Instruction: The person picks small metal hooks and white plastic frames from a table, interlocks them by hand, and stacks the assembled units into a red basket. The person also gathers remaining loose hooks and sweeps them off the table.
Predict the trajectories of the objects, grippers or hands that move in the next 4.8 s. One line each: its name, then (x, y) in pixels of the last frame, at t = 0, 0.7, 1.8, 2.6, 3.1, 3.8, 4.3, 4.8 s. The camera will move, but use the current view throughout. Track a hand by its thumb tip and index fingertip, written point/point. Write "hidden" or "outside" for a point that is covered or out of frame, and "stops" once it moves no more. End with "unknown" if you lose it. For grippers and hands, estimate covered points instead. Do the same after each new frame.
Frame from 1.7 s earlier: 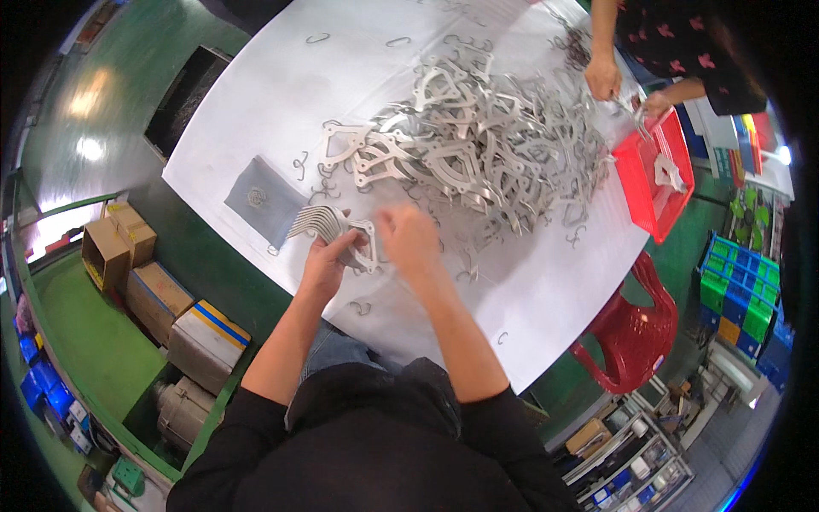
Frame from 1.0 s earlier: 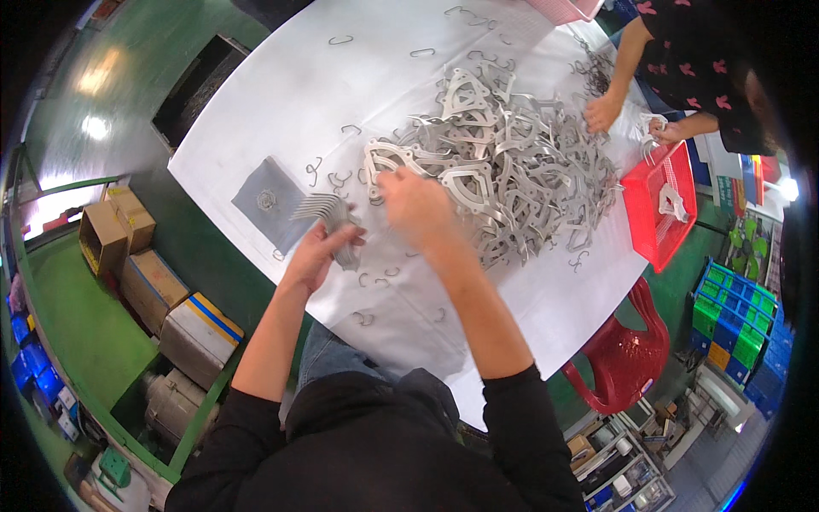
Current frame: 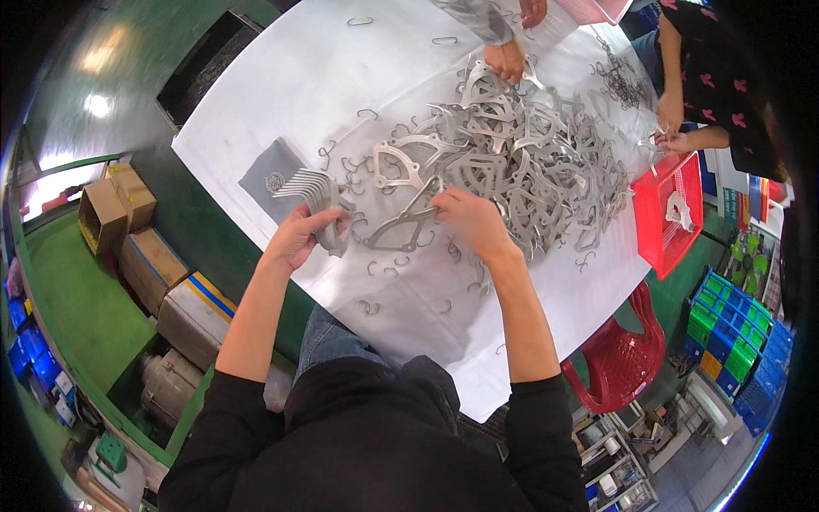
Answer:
stack of silver metal frames: (320, 205) (386, 244) (464, 376) (521, 464) (589, 378) (617, 316) (558, 316) (590, 326)
red plastic basket: (668, 211) (668, 211) (668, 211) (668, 211) (668, 211) (668, 211) (664, 211) (652, 250)
silver metal frame: (404, 225) (448, 205) hidden hidden hidden hidden hidden hidden
left hand: (338, 212)/(342, 194) (397, 287)/(405, 258) (453, 368)/(462, 338) (499, 432)/(511, 410) (549, 337)/(572, 325) (578, 288)/(590, 282) (510, 309)/(523, 295) (544, 305)/(559, 293)
right hand: (439, 217)/(438, 207) (467, 224)/(467, 225) (470, 334)/(481, 309) (523, 406)/(527, 399) (572, 353)/(581, 335) (614, 299)/(638, 274) (647, 260)/(646, 253) (621, 307)/(628, 296)

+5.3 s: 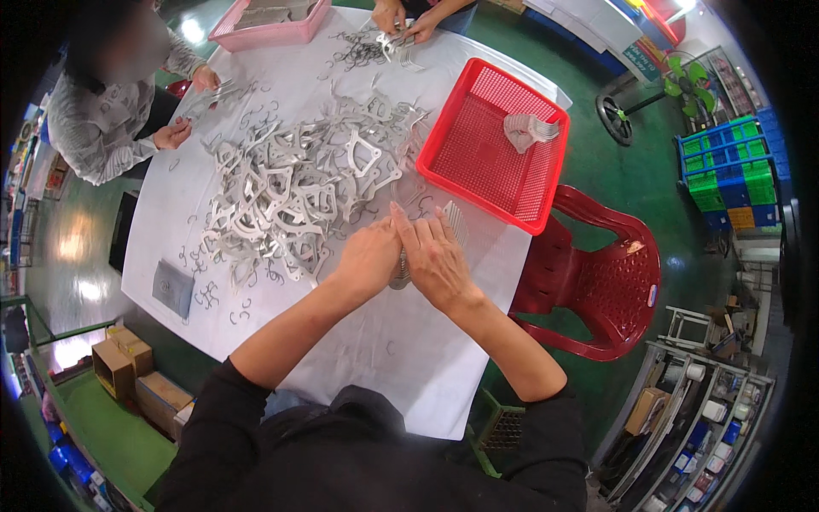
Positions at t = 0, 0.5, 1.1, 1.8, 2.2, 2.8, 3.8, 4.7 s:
stack of silver metal frames: (416, 250) (523, 150) (528, 145) (528, 146) (527, 146) stops
stack of silver metal frames: hidden hidden hidden hidden hidden hidden (294, 233) (233, 255)
left hand: (389, 258)/(400, 227) (377, 317)/(382, 287) (378, 324)/(379, 295) unknown
right hand: (410, 245)/(398, 202) (526, 143)/(528, 125) (528, 142)/(529, 131) (527, 144)/(527, 128) (526, 148)/(527, 124) (449, 261)/(458, 229) (337, 256)/(339, 254) (294, 194)/(297, 194)

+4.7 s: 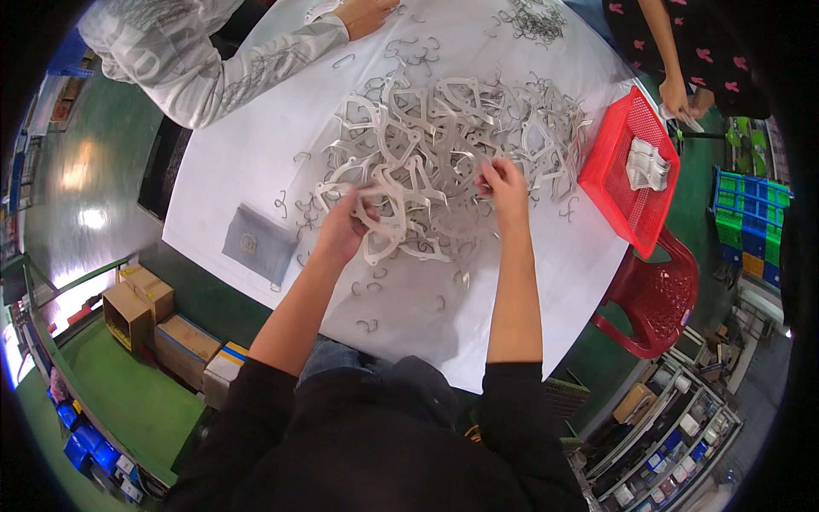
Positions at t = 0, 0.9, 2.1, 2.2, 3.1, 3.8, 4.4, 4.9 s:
stack of silver metal frames: (381, 218) (362, 308) (377, 245) (379, 248) (312, 215) (324, 246) (320, 246) (330, 257)
silver metal frame: hidden (445, 259) (390, 245) (389, 249) hidden hidden hidden hidden
silver metal frame: hidden hidden hidden hidden hidden (413, 138) (342, 235) (341, 257)
left hand: (351, 188)/(371, 188) (365, 290)/(372, 282) (390, 266)/(382, 240) (395, 271)/(390, 249) (340, 221)/(340, 208) (330, 239)/(339, 233) (316, 230)/(329, 228) (326, 244)/(334, 238)
right hand: (484, 166)/(483, 166) (477, 271)/(483, 269) (404, 236)/(414, 242) (403, 238)/(411, 240) (431, 189)/(432, 186) (419, 140)/(425, 128) (358, 239)/(355, 224) (341, 272)/(343, 245)

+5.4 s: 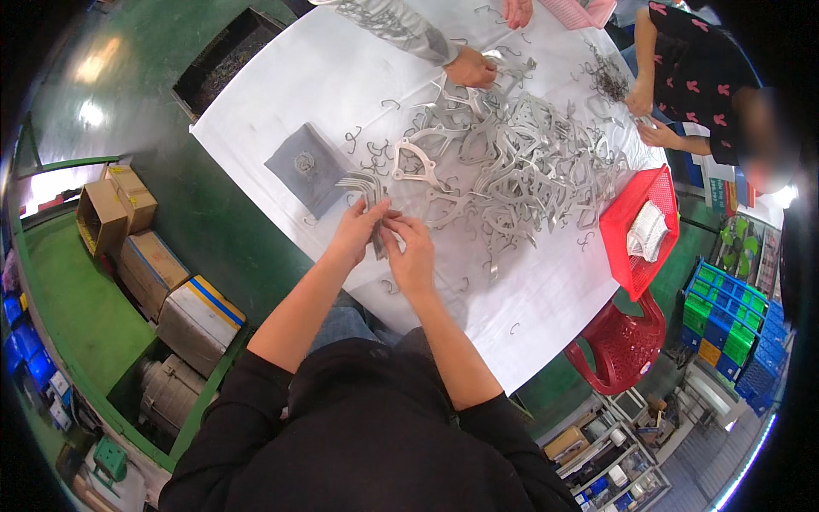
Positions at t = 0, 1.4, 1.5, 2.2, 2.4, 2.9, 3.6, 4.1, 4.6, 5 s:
stack of silver metal frames: (375, 209) (386, 201) (388, 201) (414, 226) (412, 225) (419, 235) (424, 245) (426, 238) (451, 272) (436, 259)
silver metal frame: hidden hidden hidden (477, 249) (485, 236) (465, 243) (433, 246) hidden hidden hidden
left hand: (384, 199)/(385, 200) (400, 229)/(409, 202) (403, 226)/(412, 202) (430, 238)/(429, 236) (428, 241)/(426, 238) (434, 251)/(434, 237) (443, 260)/(439, 244) (437, 250)/(440, 233) (466, 279)/(464, 270) (452, 270)/(450, 259)
right hand: (392, 228)/(397, 214) (449, 202)/(461, 213) (451, 201)/(462, 210) (488, 232)/(485, 233) (504, 231)/(497, 227) (482, 236)/(476, 234) (447, 232)/(441, 237) (528, 234)/(536, 244) (475, 257)/(472, 246) (467, 244)/(462, 247)

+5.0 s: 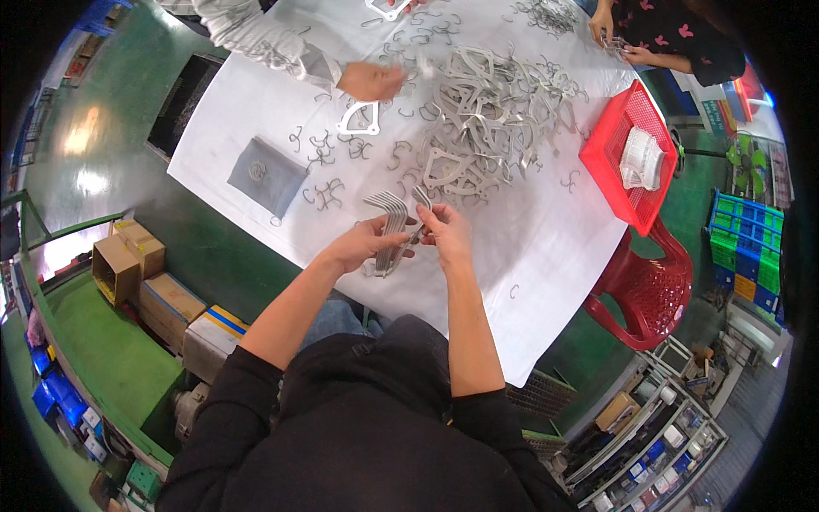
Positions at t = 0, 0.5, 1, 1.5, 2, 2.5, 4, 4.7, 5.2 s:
stack of silver metal frames: (392, 228) (372, 201) (367, 178) (368, 199) (379, 193) (395, 190) (417, 200) (410, 216) (405, 212)
silver metal frame: (445, 168) (445, 168) (438, 177) (433, 198) hidden hidden hidden hidden hidden
left hand: (406, 235)/(409, 226) (389, 206)/(395, 204) (384, 178)/(388, 177) (386, 196)/(389, 192) (397, 192)/(397, 187) (413, 197)/(411, 193) (426, 199)/(430, 211) (429, 221)/(429, 211) (413, 240)/(421, 212)
right hand: (418, 205)/(418, 211) (487, 160)/(485, 173) (461, 179)/(470, 182) (433, 197)/(444, 195) (491, 187)/(497, 189) (446, 184)/(450, 177) (473, 180)/(463, 177) (437, 199)/(438, 207) (435, 202)/(437, 184)

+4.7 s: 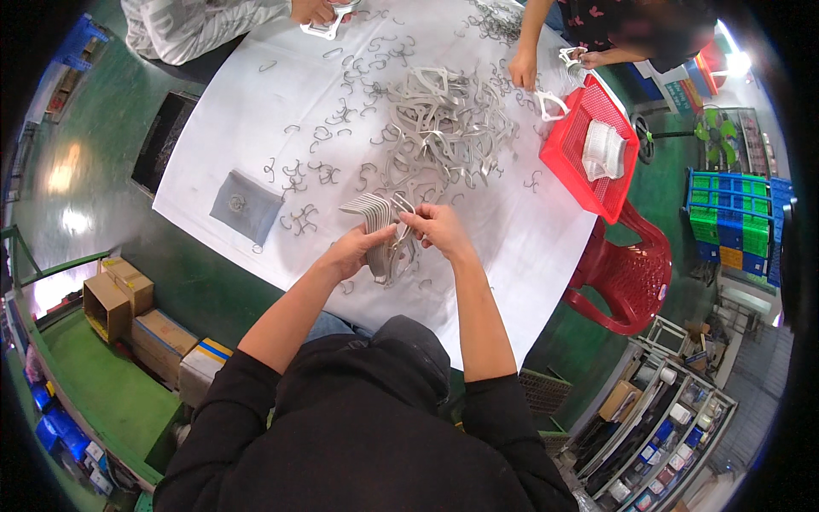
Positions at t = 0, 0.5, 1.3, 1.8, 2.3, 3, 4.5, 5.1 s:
stack of silver metal frames: (379, 232) (373, 228) (482, 265) (608, 225) (619, 174) (591, 171) stops
left hand: (396, 235)/(396, 226) (383, 253)/(389, 227) (474, 290)/(487, 266) (589, 215)/(610, 190) (604, 156)/(609, 151) (576, 167)/(584, 150) (575, 175)/(570, 163) (579, 164)/(579, 164)
right hand: (402, 214)/(404, 221) (399, 216)/(401, 200) (493, 245)/(499, 237) (628, 209)/(623, 209) (631, 185)/(651, 166) (597, 176)/(602, 155) (600, 184)/(606, 168) (595, 184)/(602, 164)

